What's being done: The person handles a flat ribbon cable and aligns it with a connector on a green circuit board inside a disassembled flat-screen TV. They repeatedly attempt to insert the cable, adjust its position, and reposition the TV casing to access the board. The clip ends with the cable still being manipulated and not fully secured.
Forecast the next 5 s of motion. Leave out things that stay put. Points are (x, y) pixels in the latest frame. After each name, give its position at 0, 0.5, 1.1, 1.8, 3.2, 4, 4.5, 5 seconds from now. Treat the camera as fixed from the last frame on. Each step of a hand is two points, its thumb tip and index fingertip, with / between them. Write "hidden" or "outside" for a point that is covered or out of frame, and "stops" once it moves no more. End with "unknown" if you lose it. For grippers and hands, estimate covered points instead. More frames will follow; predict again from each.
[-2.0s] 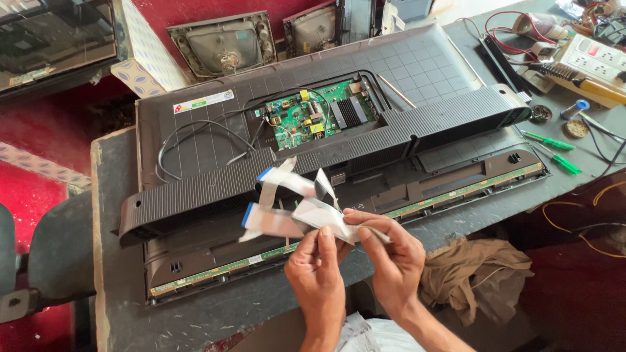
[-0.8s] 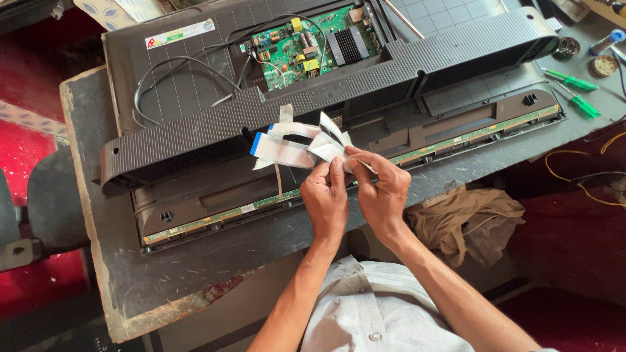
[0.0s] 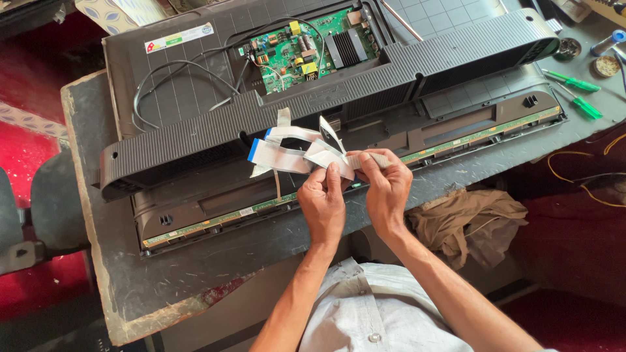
white flat ribbon cable with blue ends: (311, 154) (313, 153) (318, 155) (310, 124) (320, 138) (318, 132) (320, 126) (319, 126)
left hand: (335, 163)/(347, 167) (334, 166)/(346, 169) (331, 167)/(343, 173) (311, 155)/(311, 156) (323, 165)/(320, 151) (319, 169)/(312, 144) (321, 166)/(317, 150) (321, 161)/(320, 152)
right hand: (366, 153)/(358, 157) (373, 151)/(365, 155) (371, 152)/(364, 156) (360, 145)/(355, 130) (331, 166)/(334, 161) (331, 164)/(334, 156) (327, 159)/(334, 147) (331, 160)/(336, 152)

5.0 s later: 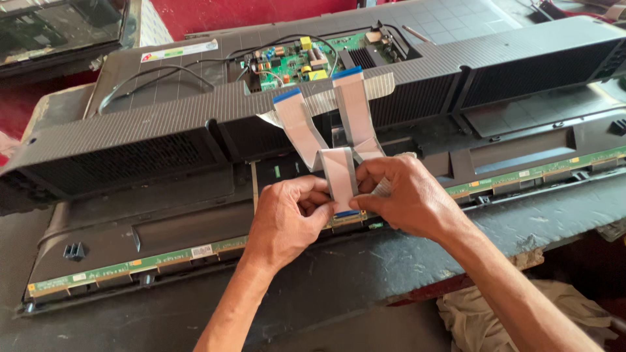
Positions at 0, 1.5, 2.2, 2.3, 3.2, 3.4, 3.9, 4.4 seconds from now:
white flat ribbon cable with blue ends: (335, 152) (333, 151) (333, 154) (333, 154) (335, 159) (337, 160) (342, 164) (340, 165)

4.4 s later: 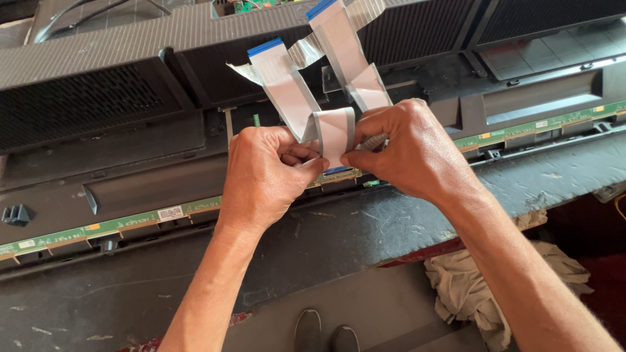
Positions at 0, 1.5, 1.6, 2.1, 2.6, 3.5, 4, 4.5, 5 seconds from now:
white flat ribbon cable with blue ends: (335, 111) (322, 123) (322, 123) (330, 103) (353, 135) (343, 119) (322, 124) (320, 136) (322, 151)
long black ribbed TV speaker casing: (318, 27) (318, 27) (318, 27) (331, 26) outside outside outside stops
left hand: (324, 164)/(321, 149) (282, 168)/(263, 137) (276, 166)/(259, 135) (268, 98)/(289, 106) (289, 134)/(308, 168) (277, 57)/(312, 68) (293, 65)/(332, 89) (301, 72)/(333, 102) (293, 86)/(319, 107)
right hand: (347, 160)/(348, 145) (410, 41)/outside outside (405, 15)/outside outside outside outside (336, 44)/(346, 15) (375, 69)/(367, 58)

